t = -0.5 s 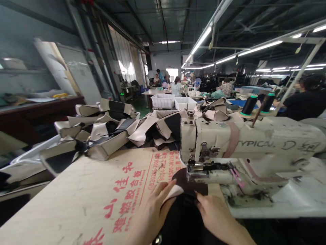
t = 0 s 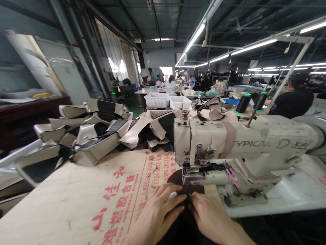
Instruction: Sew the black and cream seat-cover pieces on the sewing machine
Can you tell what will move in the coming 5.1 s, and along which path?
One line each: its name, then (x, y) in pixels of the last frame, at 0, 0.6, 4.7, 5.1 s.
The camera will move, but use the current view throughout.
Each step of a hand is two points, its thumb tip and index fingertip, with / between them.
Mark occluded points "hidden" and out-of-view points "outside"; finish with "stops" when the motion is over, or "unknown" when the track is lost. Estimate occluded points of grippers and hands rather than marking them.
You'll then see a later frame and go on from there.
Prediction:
black and cream seat-cover piece: (182, 223) (189, 227) (183, 223) (176, 217)
left hand: (179, 208)/(187, 198) (186, 201)/(189, 203) (171, 207)/(173, 201) (165, 201)/(171, 187)
right hand: (193, 204)/(187, 206) (190, 205)/(188, 203) (200, 227)/(205, 218) (190, 200)/(181, 188)

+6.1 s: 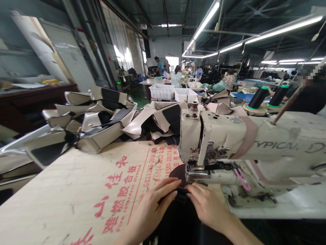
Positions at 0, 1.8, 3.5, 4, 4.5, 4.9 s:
black and cream seat-cover piece: (178, 219) (173, 218) (165, 190) (148, 207) (150, 207) (154, 198)
left hand: (174, 195)/(181, 186) (178, 211)/(181, 207) unknown
right hand: (190, 195)/(184, 196) (188, 206)/(185, 203) (190, 173)/(186, 178) (191, 176)/(187, 184) (189, 179)/(187, 185) (190, 175)/(186, 182)

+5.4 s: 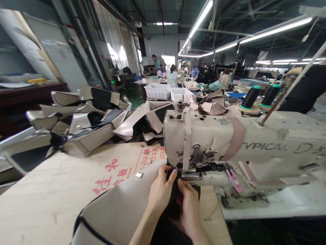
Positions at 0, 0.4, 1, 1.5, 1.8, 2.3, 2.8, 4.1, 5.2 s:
black and cream seat-cover piece: (140, 211) (137, 214) (137, 215) (135, 217) (134, 219) (135, 217) (135, 216) (140, 223) (146, 210)
right hand: (180, 180)/(176, 184) (179, 181)/(176, 183) (179, 180)/(176, 181) (179, 180)/(176, 181) (178, 180)/(175, 181) (178, 177)/(174, 179) (282, 188)/(287, 177) (279, 200)/(284, 187) (183, 175)/(178, 181)

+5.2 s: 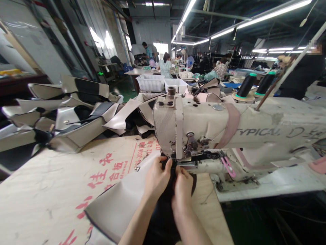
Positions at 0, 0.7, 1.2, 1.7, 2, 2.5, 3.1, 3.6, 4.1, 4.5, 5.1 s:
black and cream seat-cover piece: (140, 201) (141, 203) (141, 203) (140, 203) (140, 205) (140, 202) (141, 206) (141, 208) (140, 206) (139, 204) (142, 208)
right hand: (177, 166)/(172, 172) (176, 169)/(176, 177) (175, 170)/(176, 178) (172, 173)/(175, 179) (175, 185)/(175, 176) (178, 172)/(174, 178) (174, 169)/(177, 167) (174, 167)/(174, 173) (177, 165)/(172, 171) (175, 166)/(176, 175) (176, 169)/(175, 175)

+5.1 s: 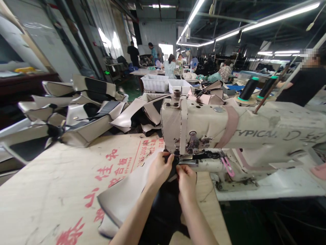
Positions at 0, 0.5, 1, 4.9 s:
black and cream seat-cover piece: (145, 200) (146, 203) (143, 197) (75, 239)
left hand: (171, 157)/(169, 156) (171, 156)/(169, 155) (169, 154)/(168, 153) outside/(112, 237)
right hand: (177, 166)/(177, 172) (177, 164)/(175, 171) (176, 163)/(175, 174) (143, 215)/(145, 212)

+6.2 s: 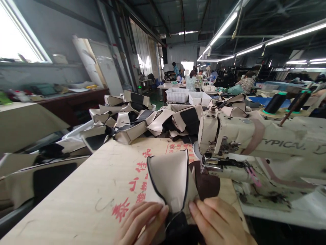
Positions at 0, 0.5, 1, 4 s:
black and cream seat-cover piece: (171, 201) (176, 206) (183, 197) (165, 187)
right hand: (202, 217)/(191, 212) (207, 226)/(197, 225) (207, 206)/(196, 201) (201, 200)/(198, 183)

